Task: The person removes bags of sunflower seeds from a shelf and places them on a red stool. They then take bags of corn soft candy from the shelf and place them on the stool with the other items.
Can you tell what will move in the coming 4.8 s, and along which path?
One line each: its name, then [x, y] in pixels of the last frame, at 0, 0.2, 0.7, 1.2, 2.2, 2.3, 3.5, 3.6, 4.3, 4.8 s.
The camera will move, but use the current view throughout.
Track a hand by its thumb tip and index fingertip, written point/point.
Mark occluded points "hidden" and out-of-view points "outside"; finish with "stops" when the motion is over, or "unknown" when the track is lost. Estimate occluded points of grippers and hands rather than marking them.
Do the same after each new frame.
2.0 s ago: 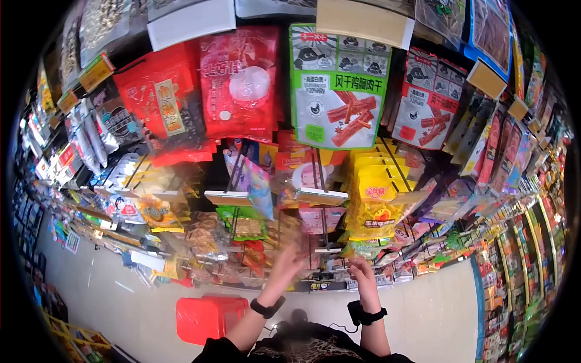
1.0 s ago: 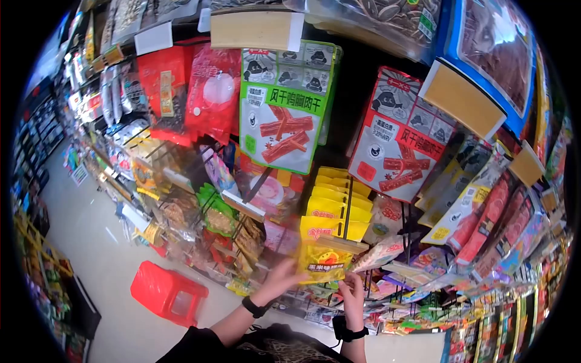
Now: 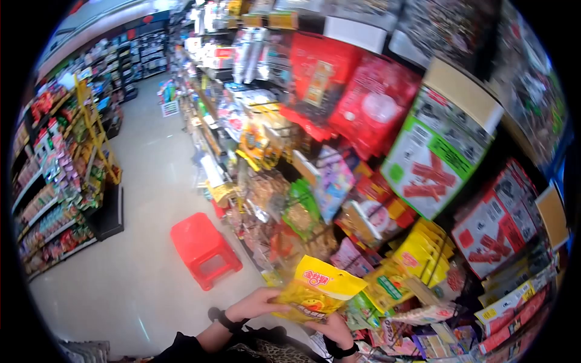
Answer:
yellow corn candy bag with brown label: [316, 292] [263, 271] [156, 238] [132, 229] [177, 234] [180, 235] stops
left hand: [287, 309]/[292, 299] [239, 292]/[242, 283] [141, 260]/[146, 251] [125, 249]/[128, 244] [174, 241]/[173, 242] [174, 242]/[174, 242] [151, 268]/[153, 263] [148, 269]/[150, 264] [208, 275]/[212, 270] [320, 299]/[327, 291]
right hand: [304, 324]/[307, 304] [258, 307]/[261, 289] [160, 268]/[162, 261] [140, 244]/[143, 242] [186, 237]/[188, 237] [189, 237]/[191, 237] [195, 257]/[196, 254] [204, 259]/[204, 256] [280, 281]/[280, 276] [391, 314]/[392, 307]

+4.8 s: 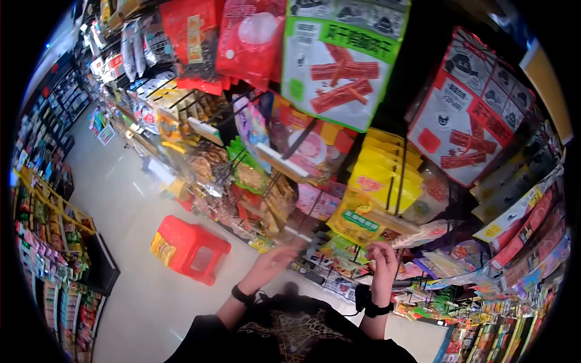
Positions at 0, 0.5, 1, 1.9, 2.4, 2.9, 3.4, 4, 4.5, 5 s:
yellow corn candy bag with green label: [362, 210] [362, 210] [364, 224] [367, 234] [368, 235] [336, 265] [267, 247] [148, 256] [123, 274] [118, 273]
left hand: [290, 260]/[295, 248] [337, 237]/[333, 214] [335, 256]/[334, 242] [345, 262]/[345, 249] [348, 275]/[351, 259] [308, 291]/[316, 266] [257, 293]/[258, 269] [144, 282]/[150, 280] [120, 296]/[124, 289] [113, 288]/[120, 289]
right hand: [375, 250]/[374, 242] [369, 252]/[378, 237] [363, 261]/[361, 252] [368, 270]/[365, 258] [365, 279]/[364, 266] [332, 292]/[331, 268] [280, 287]/[278, 275] [171, 274]/[171, 270] [136, 272]/[137, 273] [128, 269]/[132, 271]

